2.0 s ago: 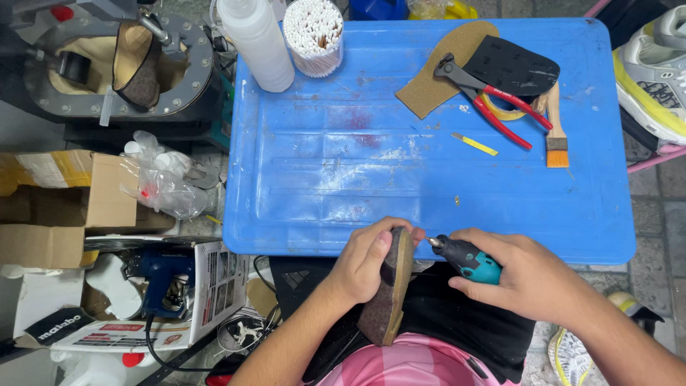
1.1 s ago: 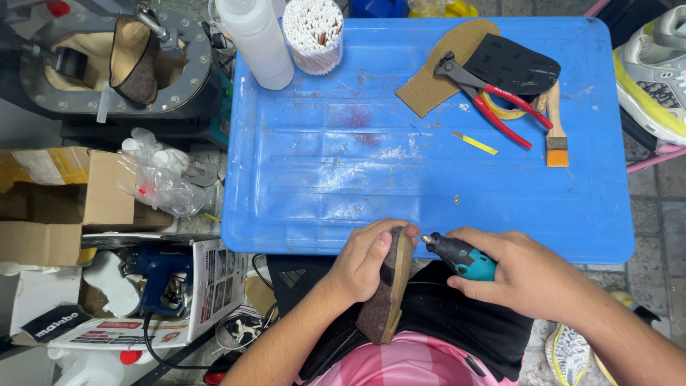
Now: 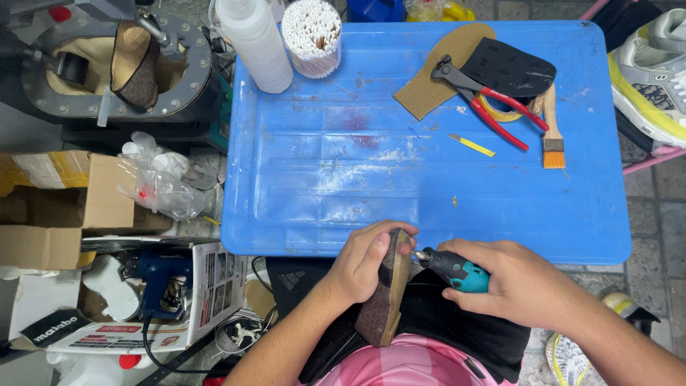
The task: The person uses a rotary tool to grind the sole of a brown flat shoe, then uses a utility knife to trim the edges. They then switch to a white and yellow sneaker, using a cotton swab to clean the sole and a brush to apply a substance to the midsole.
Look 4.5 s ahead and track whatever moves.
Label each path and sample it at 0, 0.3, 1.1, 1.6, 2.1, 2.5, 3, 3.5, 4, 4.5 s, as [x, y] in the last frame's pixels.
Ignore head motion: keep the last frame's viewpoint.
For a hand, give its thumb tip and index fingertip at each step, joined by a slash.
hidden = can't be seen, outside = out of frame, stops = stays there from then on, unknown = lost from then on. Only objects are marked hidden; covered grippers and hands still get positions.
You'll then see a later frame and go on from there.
teal and black rotary tool: [467, 274] [467, 282] [465, 280] [465, 274] [462, 284] [465, 279] [466, 279] [464, 286] stops

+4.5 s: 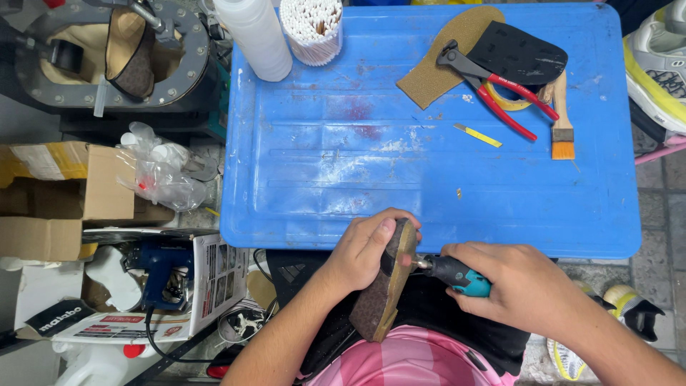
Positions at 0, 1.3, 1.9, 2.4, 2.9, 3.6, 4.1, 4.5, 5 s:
brown flat shoe with tan sole: [384, 282] [416, 272] [380, 258] [376, 218] [380, 223] [380, 220] [377, 230] [369, 225] [363, 224]
teal and black rotary tool: [469, 280] [463, 200] [653, 172] [646, 185] [638, 187] [630, 180] [608, 185] stops
small yellow utility blade: [479, 135] [479, 135] [479, 135] [479, 135] [479, 135] [479, 135] [479, 135] [479, 188] [478, 185]
left hand: [390, 216]/[418, 227] [444, 287]/[419, 250] [369, 195]/[392, 158] [373, 151]/[409, 111] [387, 138]/[403, 138] [389, 163]/[395, 128] [366, 164]/[392, 132] [335, 159]/[359, 130] [364, 176]/[340, 156]
right hand: [450, 296]/[440, 248] [460, 165]/[457, 156] [624, 160]/[685, 135] [614, 170]/[641, 152] [604, 172]/[670, 146] [621, 168]/[652, 145] [495, 180]/[493, 163] [492, 193]/[485, 166] [496, 197]/[488, 176]

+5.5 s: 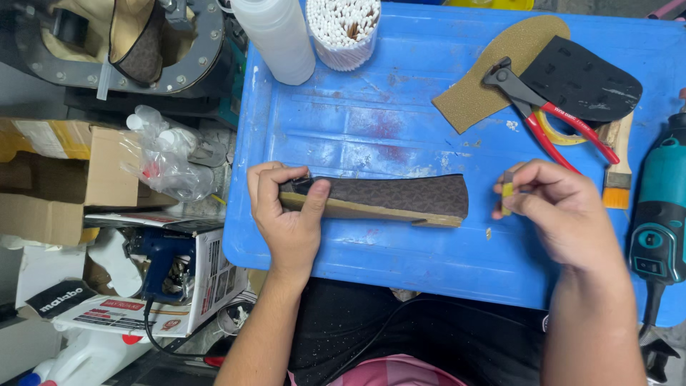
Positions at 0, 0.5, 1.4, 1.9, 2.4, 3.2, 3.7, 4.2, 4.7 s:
brown flat shoe with tan sole: [374, 199] [385, 181] [414, 94] [419, 94] [423, 97] [422, 99] [437, 100] [474, 103] [498, 126]
small yellow utility blade: [507, 195] [469, 130] [463, 135] [467, 137] [467, 135] [444, 165] [494, 136] [543, 129] [599, 122]
left hand: [330, 181]/[303, 173] [338, 222]/[328, 192] [423, 121]/[414, 113] [425, 123]/[418, 118] [417, 121]/[412, 119] [416, 117]/[412, 112] [389, 88]/[404, 92] [399, 126]/[420, 87] [455, 166]/[461, 105]
right hand: [507, 197]/[506, 189] [473, 134]/[474, 134] [451, 157]/[449, 147] [444, 159]/[450, 147] [441, 158]/[448, 145] [433, 188]/[431, 175] [470, 151]/[485, 145] [590, 112]/[578, 76] [572, 103]/[597, 85]

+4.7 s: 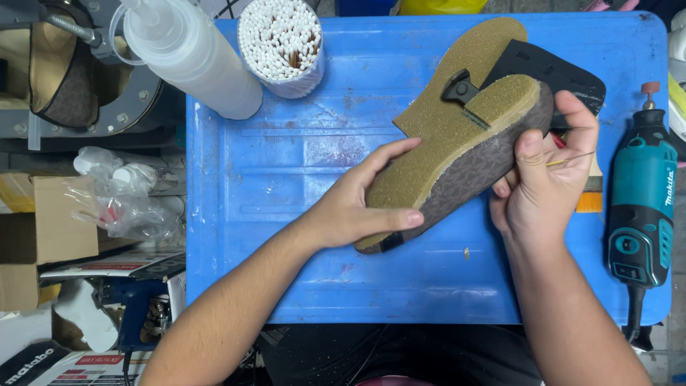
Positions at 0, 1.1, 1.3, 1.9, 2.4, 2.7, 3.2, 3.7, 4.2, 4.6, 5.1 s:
brown flat shoe with tan sole: [459, 163] [383, 164] [377, 160] [465, 109] [486, 114] [505, 116] [512, 105] [490, 124] [468, 144] [479, 146] [435, 178]
small yellow utility blade: [563, 162] [563, 172] [541, 164] [621, 151] [585, 161] [598, 164] [620, 160] hidden hidden hidden hidden
left hand: [416, 218]/[417, 142] [403, 203]/[397, 138] [400, 188]/[382, 112] [394, 166]/[366, 110] [388, 150]/[367, 83] [384, 152]/[380, 97] [365, 133]/[375, 93] [376, 169]/[353, 96] [393, 203]/[363, 128] [404, 208]/[380, 130] [395, 221]/[382, 188]
right hand: [533, 131]/[559, 103] [532, 141]/[526, 159] [523, 143]/[496, 147] [607, 118]/[577, 109] [644, 124]/[598, 97] [669, 126]/[619, 90] [596, 148]/[641, 93] [606, 138]/[622, 100] [592, 138]/[584, 129] [601, 147]/[602, 120] [496, 177]/[522, 125]

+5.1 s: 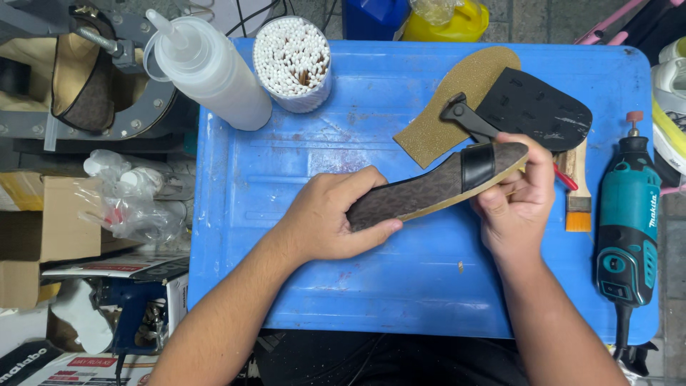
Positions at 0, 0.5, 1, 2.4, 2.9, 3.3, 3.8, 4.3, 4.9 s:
brown flat shoe with tan sole: [431, 191] [408, 210] [370, 232] [373, 230] [375, 230] [403, 268] [407, 169] [387, 186] [371, 204]
small yellow utility blade: hidden [491, 207] [464, 199] [450, 205] [452, 193] [454, 183] [456, 172] [452, 193] [451, 186]
left hand: [394, 229]/[382, 199] [404, 232]/[389, 210] [398, 195]/[396, 205] [397, 199]/[398, 202] [387, 262]/[393, 210] [400, 261]/[431, 192] [400, 205]/[388, 143] [388, 183]/[374, 137] [385, 219]/[384, 141]
right hand: [487, 190]/[508, 145] [461, 206]/[487, 168] [445, 199]/[469, 171] [432, 200]/[439, 191] [456, 194]/[460, 188] [486, 169]/[491, 169] [461, 179]/[468, 176] [432, 182]/[432, 176] [433, 173]/[434, 168]

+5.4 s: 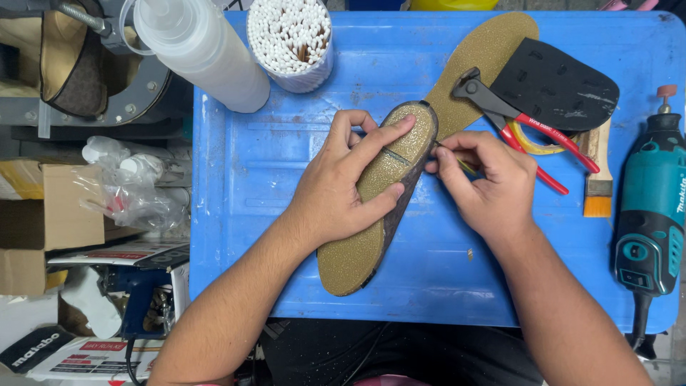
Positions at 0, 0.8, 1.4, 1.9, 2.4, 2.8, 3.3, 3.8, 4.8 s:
small yellow utility blade: [463, 162] [448, 175] [448, 178] [443, 186] [448, 181] [440, 189] [440, 186] [447, 182] [417, 221]
left hand: [400, 195]/[411, 119] [391, 170]/[404, 126] [391, 168]/[403, 127] [390, 167]/[400, 128] [395, 168]/[401, 127] [393, 169]/[401, 130] [392, 167]/[400, 128] [394, 168]/[402, 130] [390, 165]/[398, 126]
right hand: [442, 151]/[446, 147] [430, 165]/[436, 159] [430, 169]/[435, 163] [424, 176]/[428, 169] [427, 169]/[433, 164] [421, 178]/[425, 172] [424, 175]/[427, 167] [428, 170]/[432, 166] [401, 220]/[399, 209]

